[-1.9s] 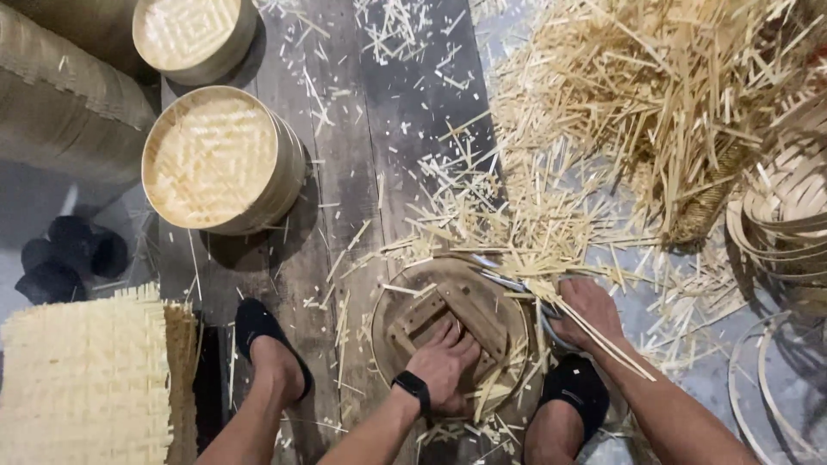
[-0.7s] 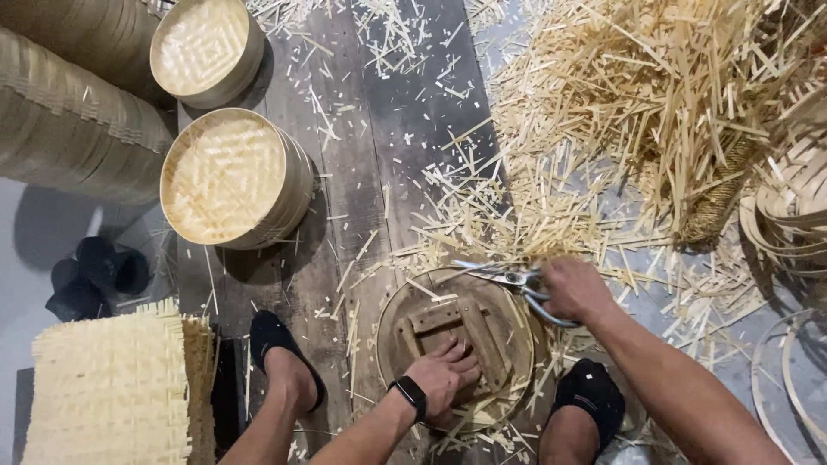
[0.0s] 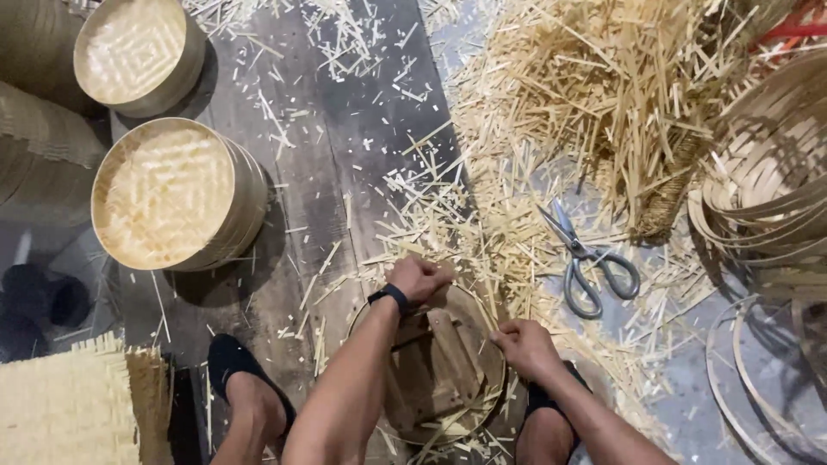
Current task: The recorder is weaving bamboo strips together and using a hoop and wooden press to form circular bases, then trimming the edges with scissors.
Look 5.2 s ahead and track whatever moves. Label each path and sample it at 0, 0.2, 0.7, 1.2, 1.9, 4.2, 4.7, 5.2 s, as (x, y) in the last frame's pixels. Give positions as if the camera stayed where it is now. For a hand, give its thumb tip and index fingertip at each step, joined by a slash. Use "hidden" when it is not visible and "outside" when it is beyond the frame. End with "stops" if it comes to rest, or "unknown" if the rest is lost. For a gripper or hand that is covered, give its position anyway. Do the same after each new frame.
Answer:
round wooden press: (433, 362) (431, 363) (424, 357) (437, 321) (446, 288) (431, 294) stops
round woven bamboo tray: (430, 363) (428, 364) (424, 359) (437, 323) (427, 276) (168, 174) (172, 185) (172, 185)
woven bamboo mat: (65, 407) (65, 407) (65, 407) (65, 407) (65, 407) (65, 407) (36, 463) outside
left hand: (448, 272)/(439, 277) (452, 280)/(436, 281) (358, 323)/(352, 322) (409, 393)/(401, 388) (401, 353)/(385, 315) (211, 243)/(211, 216) (175, 426)/(114, 419) outside
right hand: (492, 338)/(501, 335) (491, 334)/(497, 339) (495, 356)/(498, 355) (509, 336)/(512, 343) (458, 307)/(453, 281) unknown

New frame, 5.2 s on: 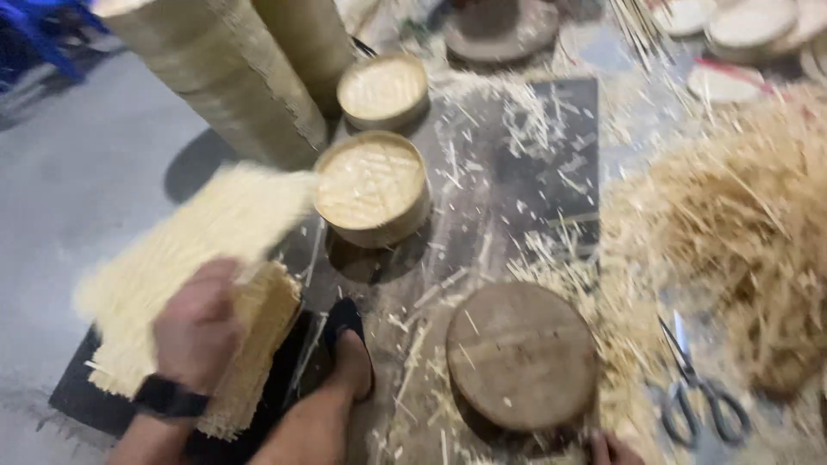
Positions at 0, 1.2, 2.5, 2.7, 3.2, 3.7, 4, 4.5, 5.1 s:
woven bamboo mat: (194, 258) (535, 352) (517, 343) (510, 339) (529, 353) stops
thin bamboo hoop: hidden hidden outside outside (763, 394) (578, 352) (559, 345) (532, 351) (530, 348)
left hand: (238, 292)/(239, 282) (461, 339)/(454, 336) (520, 420)/(517, 357) (516, 418)/(512, 355) (559, 302)/(556, 289) (461, 284)/(468, 310) (451, 291)/(459, 315) (457, 330)/(451, 316) (452, 335)/(447, 325)
right hand: (598, 434)/(596, 438) (532, 398)/(536, 354) outside outside outside (696, 319)/(676, 298) (662, 336)/(658, 304) (611, 361)/(618, 346) (609, 356)/(618, 350)

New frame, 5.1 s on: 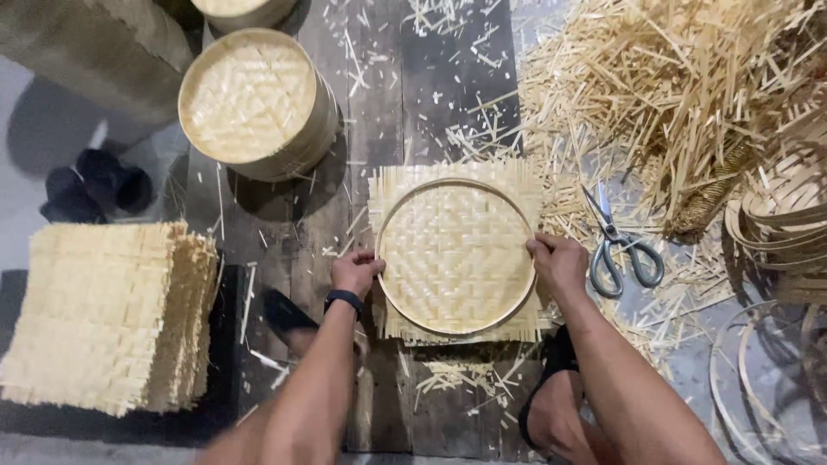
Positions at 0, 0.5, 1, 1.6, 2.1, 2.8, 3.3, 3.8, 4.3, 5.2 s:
metal scissors: (612, 239) (612, 239) (612, 239) (612, 239) (612, 239) (612, 239) (612, 239) (612, 239) (612, 239) (606, 294)
woven bamboo mat: (455, 252) (455, 252) (455, 252) (464, 260) (458, 263) (456, 266) (457, 258) (447, 260) (481, 270) (471, 269)
thin bamboo hoop: (455, 256) (456, 259) (448, 265) (464, 266) (457, 265) (456, 267) (457, 261) (447, 261) (481, 270) (471, 269)
left hand: (380, 264)/(373, 255) (383, 269)/(377, 259) (379, 268)/(375, 257) (441, 188)/(443, 184) (443, 190)/(440, 202) (387, 219)/(384, 216) (347, 249)/(342, 263) (354, 236)/(377, 238) (394, 226)/(395, 229) (515, 280)/(495, 229)
right hand: (530, 242)/(538, 234) (531, 249)/(540, 241) (519, 250)/(532, 239) (440, 267)/(444, 236) (479, 185)/(488, 192) (524, 199)/(526, 210) (608, 254)/(614, 253) (535, 242)/(519, 248) (567, 271)/(555, 271) (603, 321)/(616, 316)

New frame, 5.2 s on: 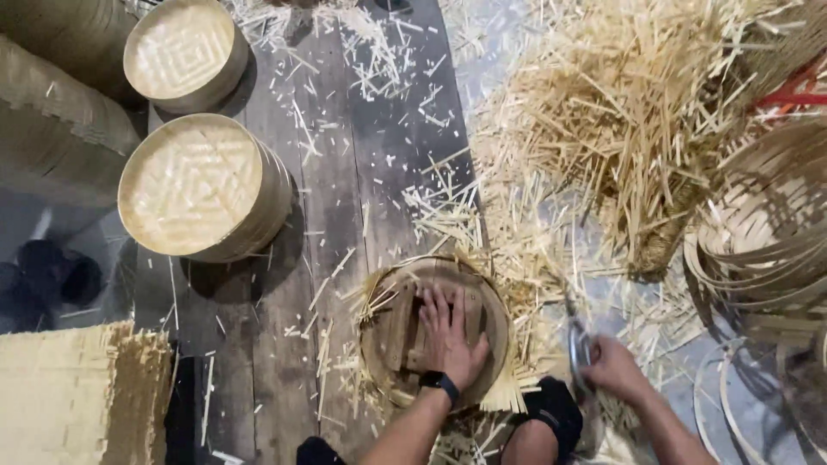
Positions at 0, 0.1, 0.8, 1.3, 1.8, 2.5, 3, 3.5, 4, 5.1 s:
metal scissors: (578, 338) (568, 350) (526, 302) (526, 311) (512, 304) (509, 307) (507, 296) (497, 301) stops
round wooden press: (433, 333) (434, 333) (433, 336) (429, 345) (423, 348) stops
woven bamboo mat: (433, 336) (434, 336) (433, 338) (429, 348) (423, 350) stops
thin bamboo hoop: (433, 336) (434, 336) (433, 338) (429, 348) (423, 350) stops
left hand: (483, 337)/(457, 288) (483, 339)/(457, 288) (477, 358)/(461, 299) (459, 387)/(474, 326) (479, 355)/(431, 322) (458, 399)/(442, 341) (430, 393)/(448, 357) (471, 349)/(414, 306) (463, 369)/(430, 305) (474, 359)/(424, 324)
right hand: (580, 364)/(593, 356) (558, 365)/(578, 357) (531, 323)/(548, 310) (531, 324)/(544, 313) (523, 320)/(532, 305) (517, 321)/(534, 312) (510, 318)/(534, 307) (504, 322)/(527, 299) stops

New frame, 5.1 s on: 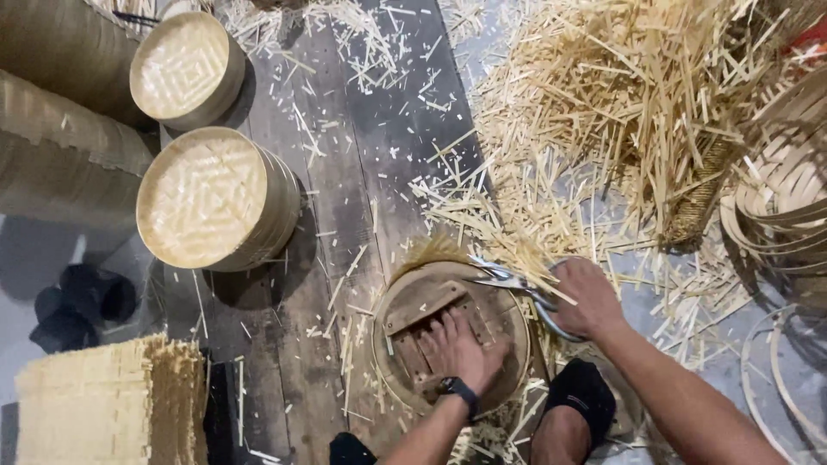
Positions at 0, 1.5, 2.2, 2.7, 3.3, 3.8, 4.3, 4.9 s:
metal scissors: (523, 285) (537, 287) (624, 244) (623, 251) stops
round wooden press: (450, 338) (454, 347) (452, 345) (460, 352) (452, 352) (469, 322) (465, 303) (565, 352)
woven bamboo mat: (450, 341) (454, 348) (452, 346) (458, 353) (452, 354) (470, 324) (465, 309) (394, 273)
thin bamboo hoop: (450, 341) (454, 348) (452, 346) (458, 353) (452, 354) (470, 324) (465, 309) (394, 273)
left hand: (506, 342)/(452, 308) (447, 390)/(479, 349) (475, 314)/(468, 313) (491, 278)/(483, 281) (391, 307)/(388, 307) (437, 383)/(432, 383) (423, 358)/(406, 360) (310, 275)/(319, 274)
right hand: (538, 301)/(558, 279) (554, 293)/(570, 288) (589, 284)/(637, 267) (524, 335)/(529, 340) (526, 355)/(531, 352) (544, 336)/(546, 343) (504, 317)/(510, 294) (604, 322)/(569, 312)

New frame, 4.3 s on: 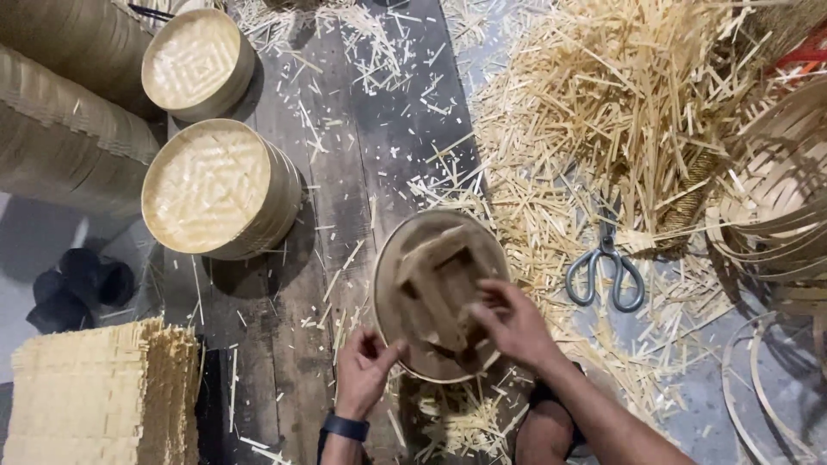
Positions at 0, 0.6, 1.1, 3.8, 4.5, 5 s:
round wooden press: (443, 293) (538, 341) hidden (446, 304) hidden hidden
woven bamboo mat: (442, 297) (375, 263) (428, 304) (173, 185) stops
thin bamboo hoop: (442, 297) (375, 263) (428, 304) (173, 185) stops
woven bamboo mat: (75, 398) (75, 398) (75, 398) (2, 435) (336, 297) (436, 295)
woven bamboo mat: hidden hidden hidden hidden (189, 381) (260, 369)
left hand: (403, 348)/(387, 351) (293, 264)/(304, 265) (358, 252)/(354, 254) (176, 380)/(170, 391) (391, 379)/(410, 359) (364, 408)/(322, 331)
right hand: (480, 307)/(487, 286) (577, 315)/(546, 306) (530, 348)/(520, 353) (533, 337)/(534, 345) (555, 309)/(529, 310) (520, 301)/(520, 303)

